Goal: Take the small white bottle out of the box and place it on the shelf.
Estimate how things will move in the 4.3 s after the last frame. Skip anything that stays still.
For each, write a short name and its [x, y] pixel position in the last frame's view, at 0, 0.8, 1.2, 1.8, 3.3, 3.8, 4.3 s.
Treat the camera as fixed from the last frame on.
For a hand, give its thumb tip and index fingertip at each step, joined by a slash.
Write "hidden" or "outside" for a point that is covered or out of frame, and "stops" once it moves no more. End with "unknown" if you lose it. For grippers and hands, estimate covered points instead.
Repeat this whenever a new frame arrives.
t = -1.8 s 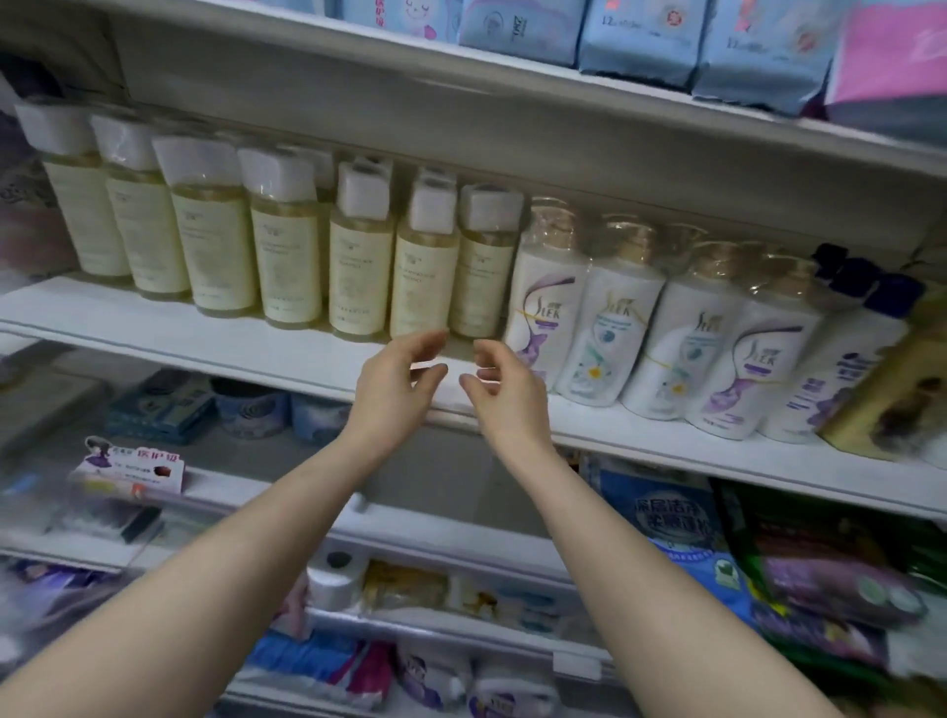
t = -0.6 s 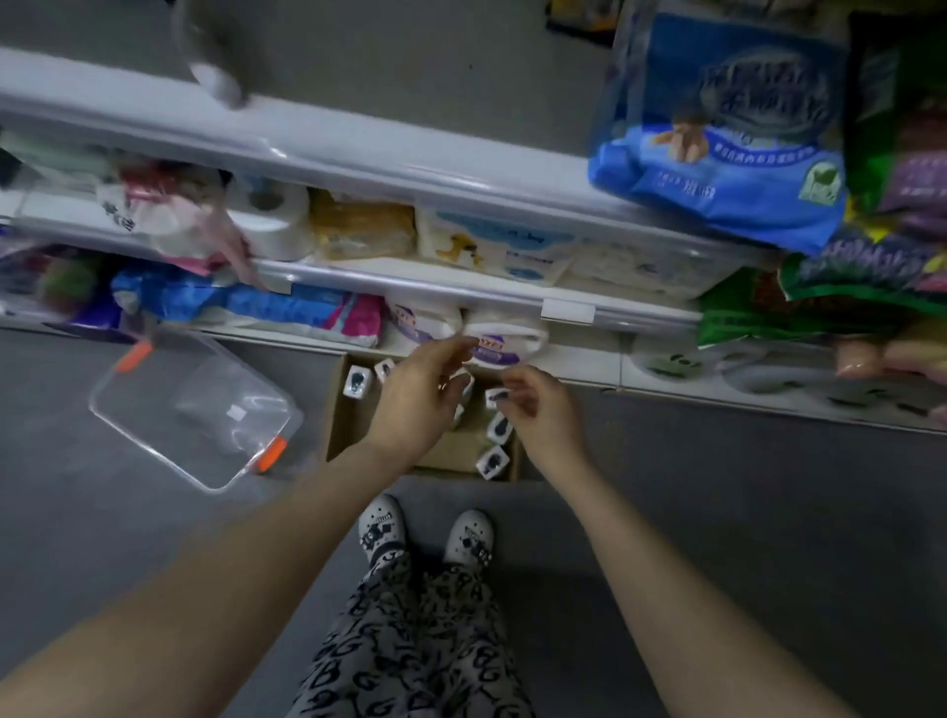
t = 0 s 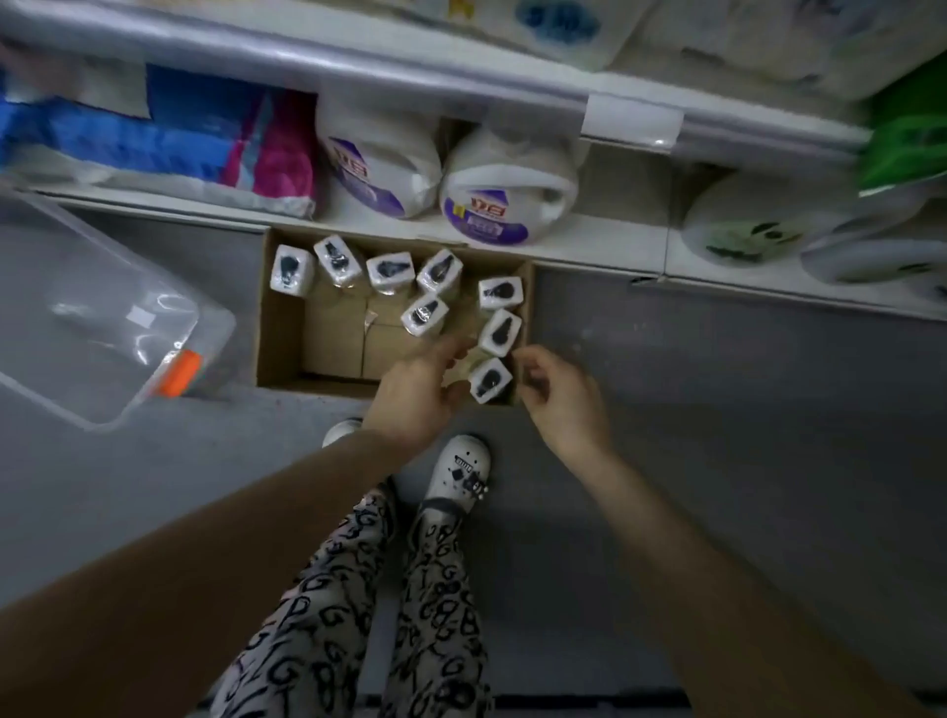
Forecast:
white-capped pale yellow bottle: [490, 380] [486, 380] [473, 379] [447, 351] hidden hidden hidden
left hand: [461, 383]/[471, 342] [479, 392]/[474, 361] [474, 399]/[464, 359] [443, 365]/[438, 337] unknown
right hand: [523, 386]/[512, 357] [509, 388]/[493, 362] [488, 381]/[483, 360] [450, 359]/[446, 331] unknown

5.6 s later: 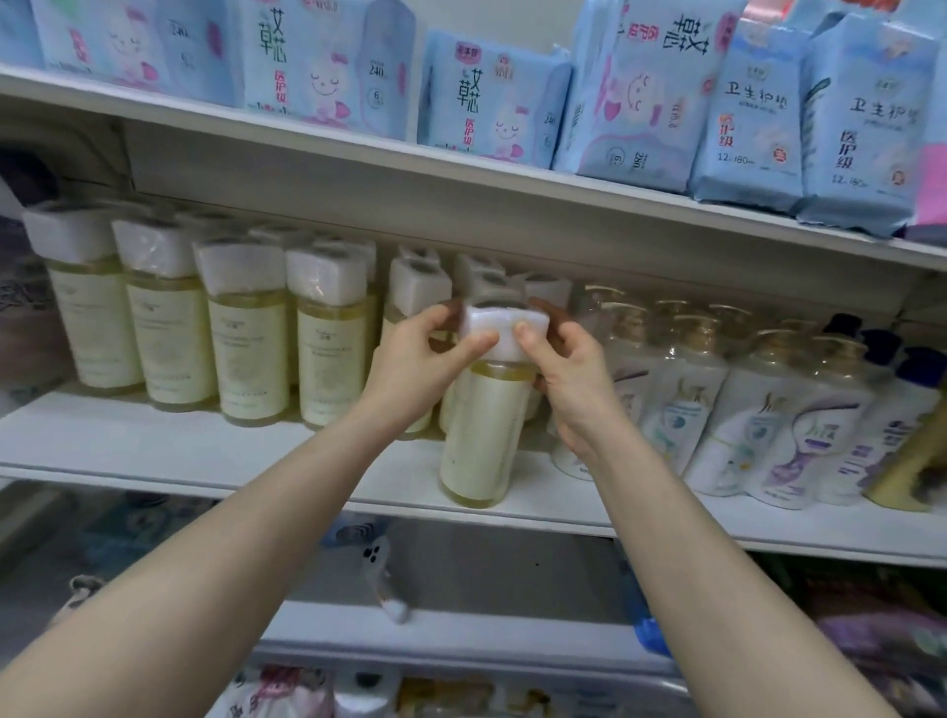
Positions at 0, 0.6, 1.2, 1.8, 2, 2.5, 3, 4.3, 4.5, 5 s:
white-capped pale yellow bottle: [490, 403] [489, 411] [538, 421] [535, 395] [536, 381] [538, 365] [546, 371] hidden hidden hidden
left hand: [497, 330]/[469, 314] [474, 398]/[486, 379] [495, 469]/[498, 417] [505, 469]/[506, 411] [511, 460]/[511, 401] [518, 447]/[511, 396] [514, 449]/[509, 401] outside outside outside
right hand: [518, 325]/[519, 313] [470, 441]/[523, 387] [558, 456]/[573, 428] [528, 449]/[569, 393] [534, 438]/[572, 390] [540, 436]/[560, 397] [545, 446]/[561, 395] outside outside outside

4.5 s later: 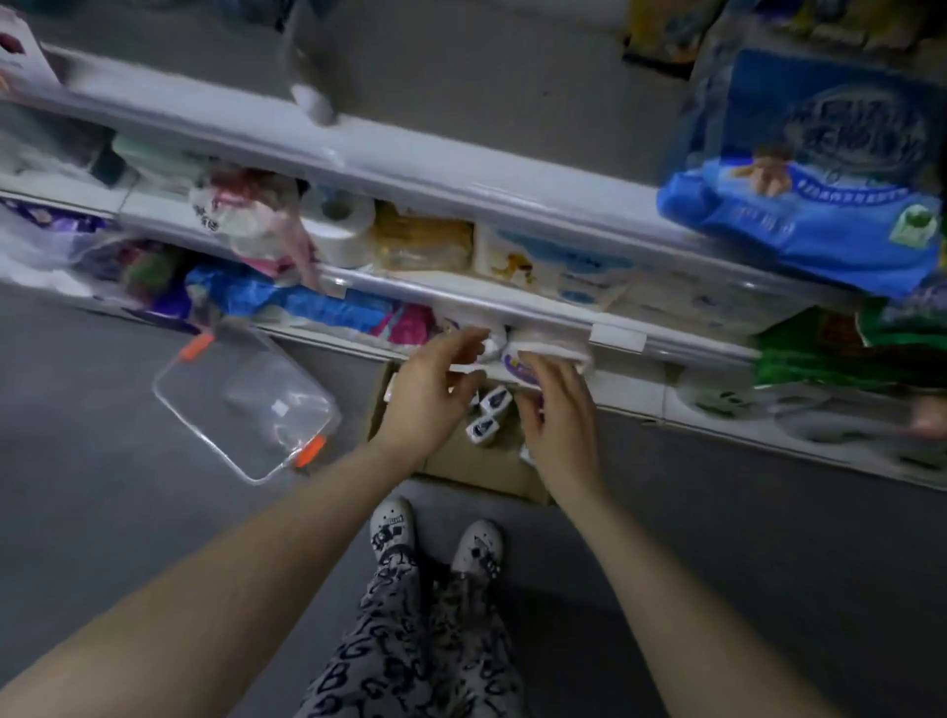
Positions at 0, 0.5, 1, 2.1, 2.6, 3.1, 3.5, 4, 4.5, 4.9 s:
white-capped pale yellow bottle: [482, 431] [482, 431] [482, 431] [467, 430] [452, 415] [441, 411] [425, 413] [244, 353] outside hidden
left hand: [475, 373]/[483, 334] [462, 436]/[465, 401] [465, 447]/[459, 420] [465, 442]/[460, 423] [449, 406]/[446, 391] [440, 372]/[441, 356] [424, 323]/[425, 307] [167, 114]/[192, 163] unknown
right hand: [524, 397]/[524, 355] [507, 450]/[503, 414] [496, 445]/[495, 418] [472, 443]/[473, 420] [459, 417]/[466, 396] [459, 382]/[463, 361] [454, 333]/[455, 309] [266, 171]/[269, 156] unknown

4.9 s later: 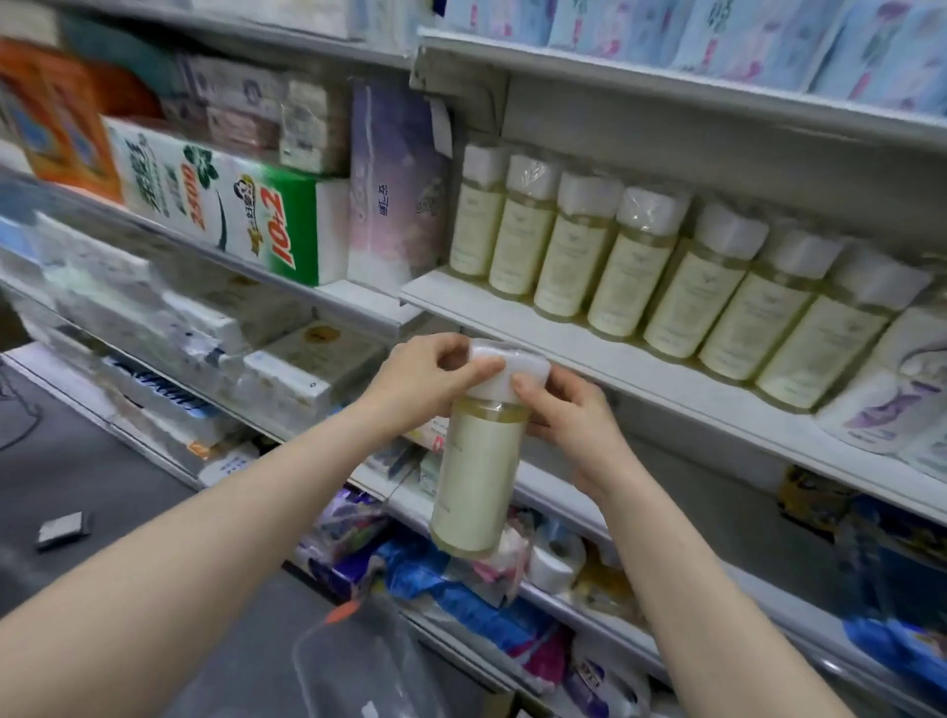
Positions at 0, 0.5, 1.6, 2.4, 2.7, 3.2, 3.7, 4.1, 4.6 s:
white-capped pale yellow bottle: [485, 449] [465, 315] [445, 227] [451, 228] [458, 229] [468, 227] [456, 233] stops
left hand: [502, 359]/[483, 354] [475, 224]/[462, 225] [438, 174]/[450, 171] [419, 263]/[421, 220] [432, 258]/[432, 224] [438, 259]/[436, 233] [468, 280]/[464, 256] [574, 389]/[573, 366] [622, 585]/[631, 562]
right hand: [517, 374]/[508, 362] [488, 242]/[482, 234] [445, 221]/[470, 202] [438, 252]/[458, 238] [431, 256]/[457, 233] [439, 257]/[462, 236] [480, 284]/[504, 265] [594, 402]/[598, 378] [658, 609]/[658, 580]

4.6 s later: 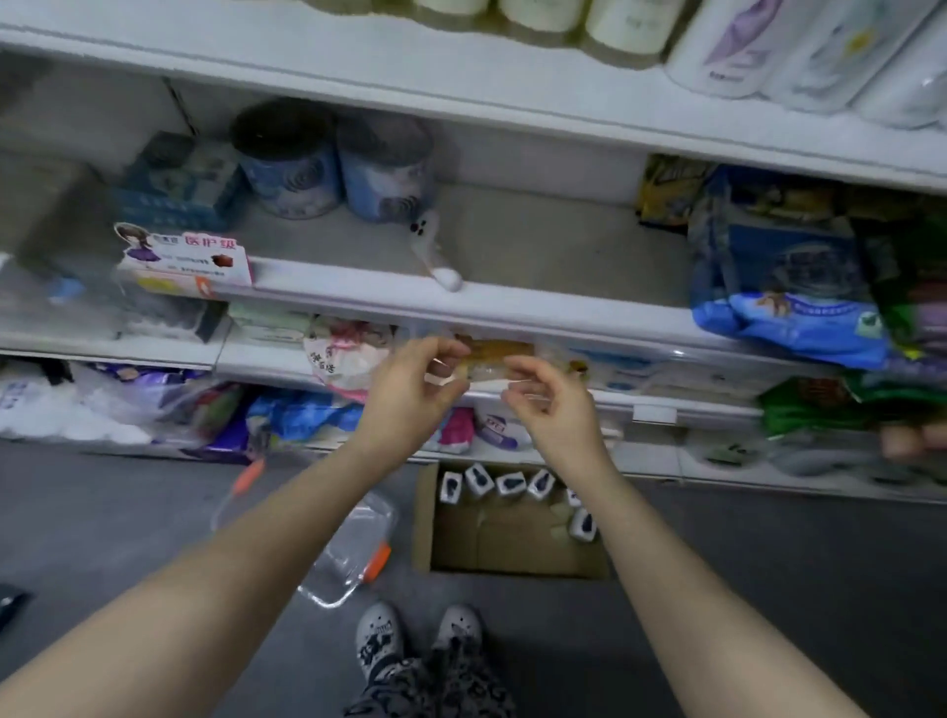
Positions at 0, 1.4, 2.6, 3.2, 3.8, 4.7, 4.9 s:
white-capped pale yellow bottle: [511, 486] [513, 484] [517, 499] [525, 495] [539, 467] [31, 39] outside
left hand: [462, 385]/[466, 357] [507, 497]/[506, 475] [514, 512]/[508, 489] [523, 461]/[513, 443] [544, 371]/[508, 356] outside outside
right hand: [507, 394]/[503, 363] [526, 493]/[522, 471] [517, 512]/[523, 493] [537, 460]/[533, 445] [554, 356]/[533, 346] outside outside

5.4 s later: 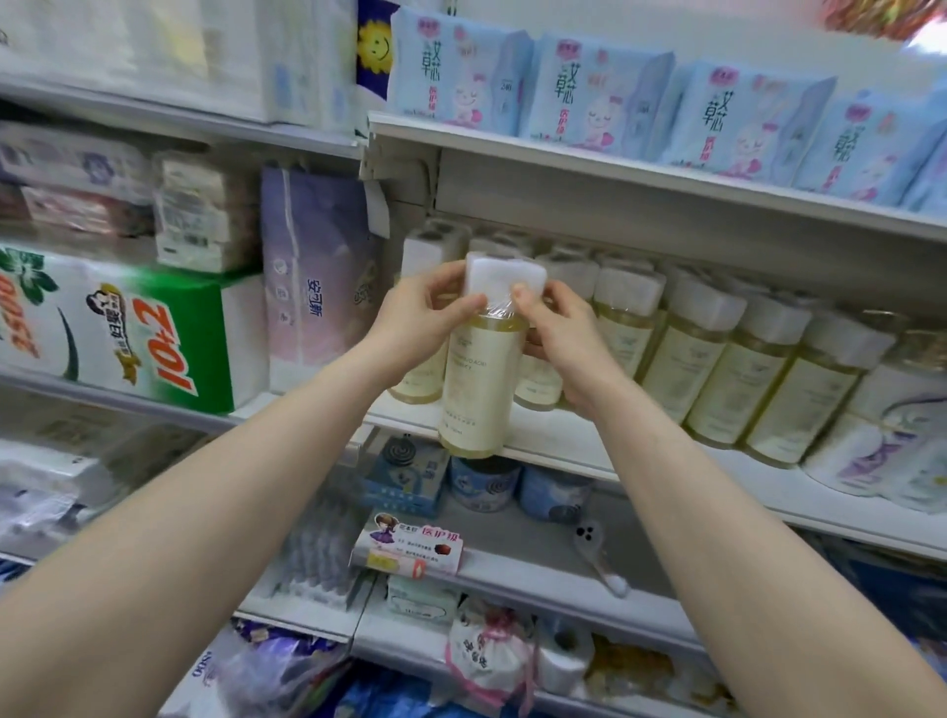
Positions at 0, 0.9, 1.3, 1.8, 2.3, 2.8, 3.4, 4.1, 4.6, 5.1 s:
left hand: [483, 300]/[484, 268] [450, 424]/[449, 366] [468, 423]/[453, 360] [471, 422]/[454, 359] [586, 465]/[593, 427] [746, 648]/[741, 604] outside outside outside outside
right hand: [515, 285]/[513, 287] [468, 411]/[504, 376] [495, 400]/[506, 370] [500, 394]/[509, 365] [618, 467]/[608, 437] [768, 646]/[749, 614] outside outside outside outside

